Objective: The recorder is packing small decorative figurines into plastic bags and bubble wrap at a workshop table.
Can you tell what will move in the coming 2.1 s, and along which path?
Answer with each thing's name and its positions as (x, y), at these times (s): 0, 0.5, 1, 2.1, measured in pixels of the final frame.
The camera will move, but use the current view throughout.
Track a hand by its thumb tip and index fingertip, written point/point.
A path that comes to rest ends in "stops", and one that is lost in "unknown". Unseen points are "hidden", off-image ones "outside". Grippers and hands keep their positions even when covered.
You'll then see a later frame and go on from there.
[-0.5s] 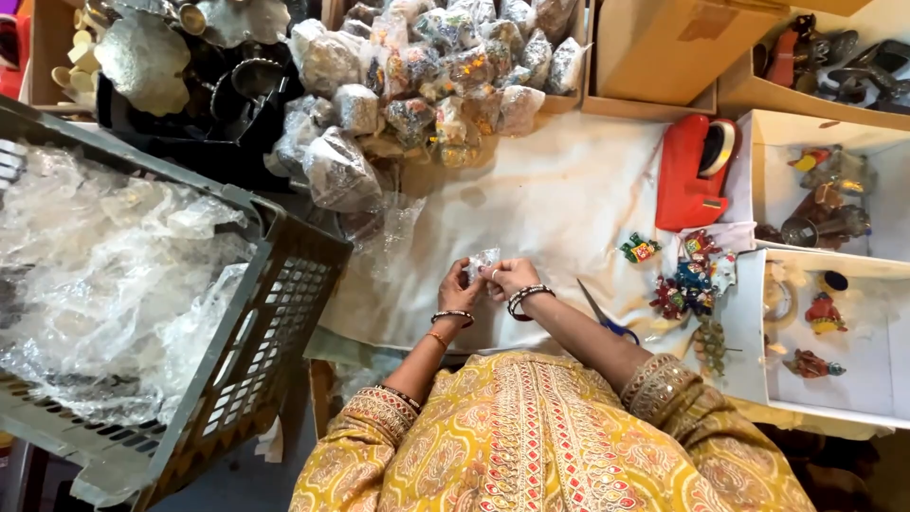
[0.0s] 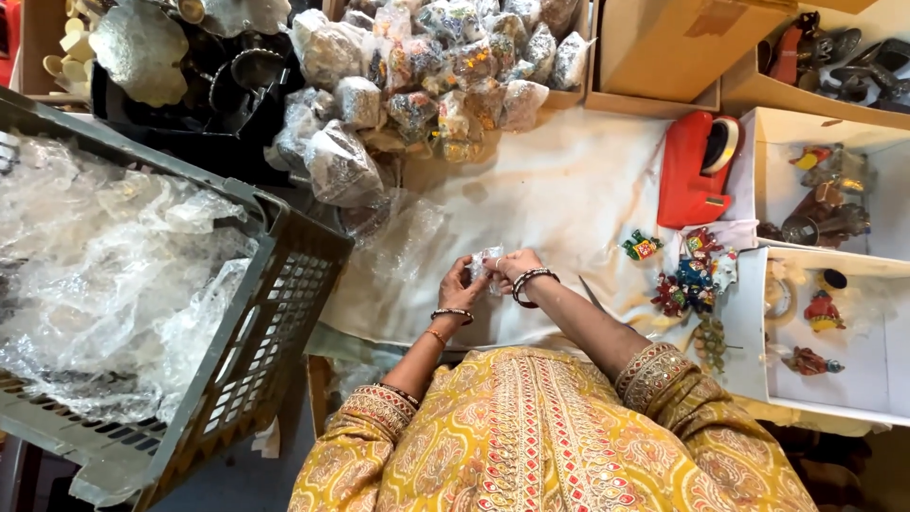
left hand: (488, 276)/(476, 258) (489, 274)/(476, 257) (489, 273)/(476, 257) (482, 259)/(472, 251)
right hand: (487, 261)/(494, 270) (488, 263)/(495, 275) (493, 273)/(500, 281) (497, 292)/(497, 267)

